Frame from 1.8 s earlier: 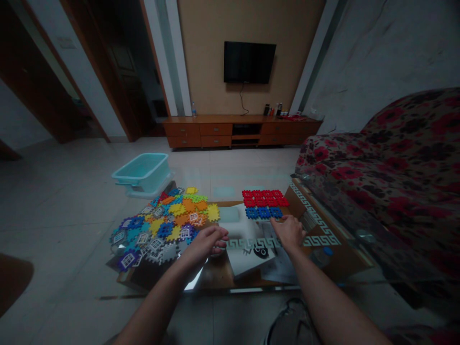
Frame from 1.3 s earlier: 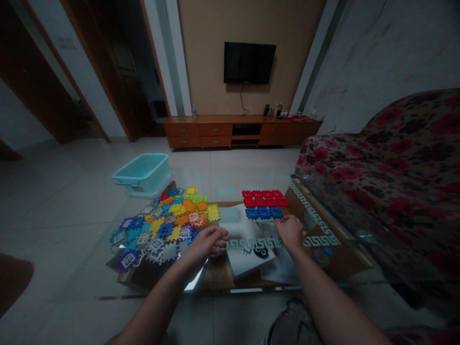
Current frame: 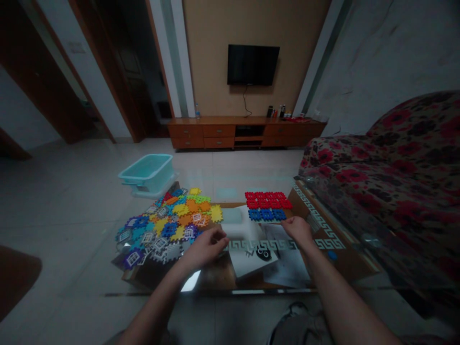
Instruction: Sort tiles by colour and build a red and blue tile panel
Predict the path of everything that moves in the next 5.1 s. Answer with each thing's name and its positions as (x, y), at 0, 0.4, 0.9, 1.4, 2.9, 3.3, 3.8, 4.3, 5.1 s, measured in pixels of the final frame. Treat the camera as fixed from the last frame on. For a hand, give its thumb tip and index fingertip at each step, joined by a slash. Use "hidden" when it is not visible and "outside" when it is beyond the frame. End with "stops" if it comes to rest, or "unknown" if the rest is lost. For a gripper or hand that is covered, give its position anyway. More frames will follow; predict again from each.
blue interlocking tile: (170, 230) (172, 228) (175, 227) (174, 226) (229, 242) (238, 226) (238, 228) (239, 228) (246, 224)
blue interlocking tile: hidden (204, 237) (204, 237) (204, 237) (204, 237) (204, 237) (204, 237) (207, 238) (222, 224)
left hand: (230, 239)/(228, 240) (181, 230)/(178, 222) (174, 230)/(169, 222) (173, 229)/(168, 220) (229, 238)/(227, 223) (203, 217)/(203, 215) (205, 246)/(209, 229) (202, 244)/(211, 225) (220, 225)/(220, 214)
right hand: (283, 222)/(284, 226) (261, 234)/(264, 238) (258, 254)/(263, 256) (259, 254)/(263, 254) (232, 243)/(235, 247) (238, 228)/(239, 239) (239, 229)/(242, 240) (241, 229)/(243, 239) (247, 227)/(250, 235)

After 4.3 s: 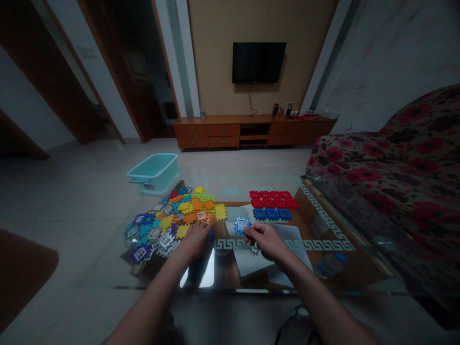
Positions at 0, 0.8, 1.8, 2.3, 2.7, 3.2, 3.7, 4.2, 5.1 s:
blue interlocking tile: (242, 226) (251, 223) (248, 225) (249, 227) (243, 229) (240, 233) (235, 235) (237, 238) (235, 246)
blue interlocking tile: (211, 236) (226, 222) (223, 226) (225, 229) (230, 228) (234, 233) (233, 234) (234, 238) (232, 245)
left hand: (206, 242)/(215, 223) (224, 223)/(224, 212) (226, 232)/(217, 223) (225, 229)/(221, 221) (231, 232)/(228, 218) (238, 239)/(237, 229) (237, 236)/(229, 233) (238, 239)/(231, 239) (235, 232)/(232, 244)
right hand: (245, 228)/(247, 238) (251, 226)/(254, 234) (245, 229)/(246, 230) (248, 227)/(249, 227) (244, 230)/(243, 228) (242, 233)/(242, 226) (240, 240)/(238, 225) (240, 250)/(233, 230) (239, 255)/(232, 235)

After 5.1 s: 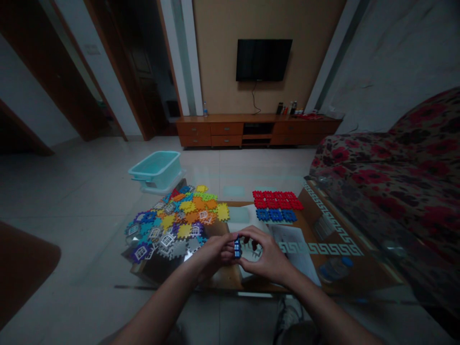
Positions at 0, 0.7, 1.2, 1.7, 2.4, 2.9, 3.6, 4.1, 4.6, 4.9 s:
blue interlocking tile: (239, 248) (238, 249) (239, 247) (229, 233) (233, 232) (233, 232) (233, 232) (252, 214) (308, 213) (303, 216)
blue interlocking tile: (236, 248) (235, 249) (236, 247) (227, 234) (231, 233) (231, 233) (232, 233) (252, 216) (308, 215) (303, 217)
left hand: (239, 234)/(235, 246) (240, 234)/(237, 247) (238, 232)/(237, 249) (227, 222)/(227, 235) (233, 225)/(233, 230) (231, 226)/(232, 228) stops
right hand: (242, 258)/(235, 237) (239, 258)/(235, 238) (240, 256)/(235, 237) (237, 250)/(237, 230) (234, 243)/(232, 240) (236, 241)/(234, 239) (237, 241)/(236, 238) (257, 222)/(258, 222) (307, 219)/(314, 222) (301, 220)/(309, 224)

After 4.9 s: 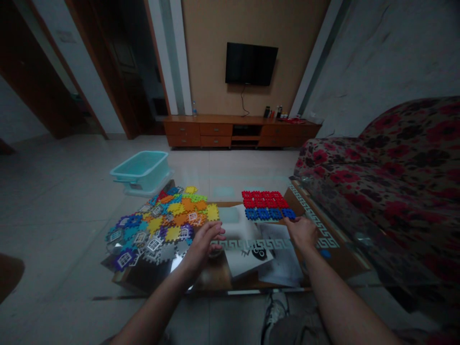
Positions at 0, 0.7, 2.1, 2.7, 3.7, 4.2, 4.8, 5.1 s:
left hand: (219, 225)/(221, 225) (221, 227)/(223, 226) (224, 232)/(225, 228) (224, 232)/(225, 229) (200, 217)/(196, 214) (171, 197)/(167, 195) (181, 192)/(180, 190) (178, 193)/(177, 191)
right hand: (286, 217)/(293, 221) (286, 218)/(292, 222) (286, 218)/(293, 222) (286, 218)/(294, 222) (242, 241)/(241, 237) (234, 258)/(231, 254) (228, 253)/(225, 251) (227, 253)/(225, 252)

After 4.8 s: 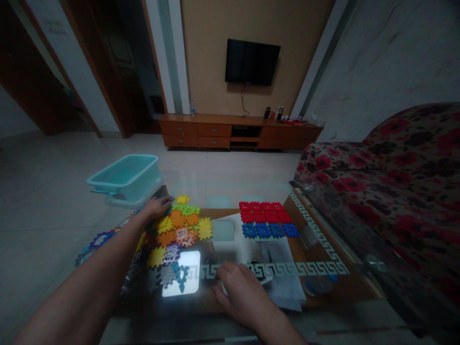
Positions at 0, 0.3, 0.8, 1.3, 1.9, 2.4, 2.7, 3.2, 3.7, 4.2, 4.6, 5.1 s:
blue tile with white centre: (167, 200) (167, 200) (165, 203) (205, 288) (219, 282) (218, 285) (218, 284) (218, 284) (219, 283) (220, 282) (220, 281) (217, 275)
left hand: (170, 203)/(170, 200) (167, 204)/(167, 201) (167, 201)/(164, 195) (206, 273)/(208, 262) (194, 267)/(193, 257) (159, 262)/(160, 249) (143, 255)/(140, 243) (170, 263)/(160, 252) (169, 249)/(161, 259) (143, 238)/(145, 246) (140, 246)/(146, 242) (182, 264)/(184, 261)
right hand: (219, 289)/(217, 285) (219, 289)/(217, 284) (218, 289)/(218, 285) (222, 284)/(221, 269) (224, 277)/(229, 286) (224, 281)/(227, 290) (225, 280)/(230, 288) (225, 280)/(230, 289) (226, 280)/(230, 288) (225, 279)/(230, 288) (225, 278)/(229, 287) (220, 269)/(225, 282)

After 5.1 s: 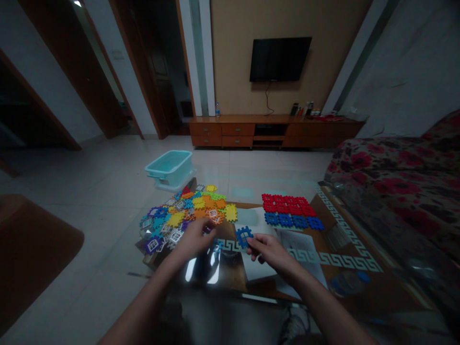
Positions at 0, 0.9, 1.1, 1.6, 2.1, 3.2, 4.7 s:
blue tile with white centre: (244, 237) (240, 229) (241, 229) (247, 226) (321, 217) (315, 222) (315, 221)
left hand: (215, 231)/(216, 230) (240, 231)/(234, 235) (240, 230)/(237, 237) (239, 227)/(237, 230) (238, 231)/(236, 231) (239, 231)/(236, 233) (239, 234)/(237, 236)
right hand: (246, 238)/(250, 249) (247, 239)/(251, 230) (247, 240)/(249, 232) (254, 236)/(257, 230) (320, 221)/(328, 225) (315, 227)/(323, 230) (313, 228)/(322, 232)

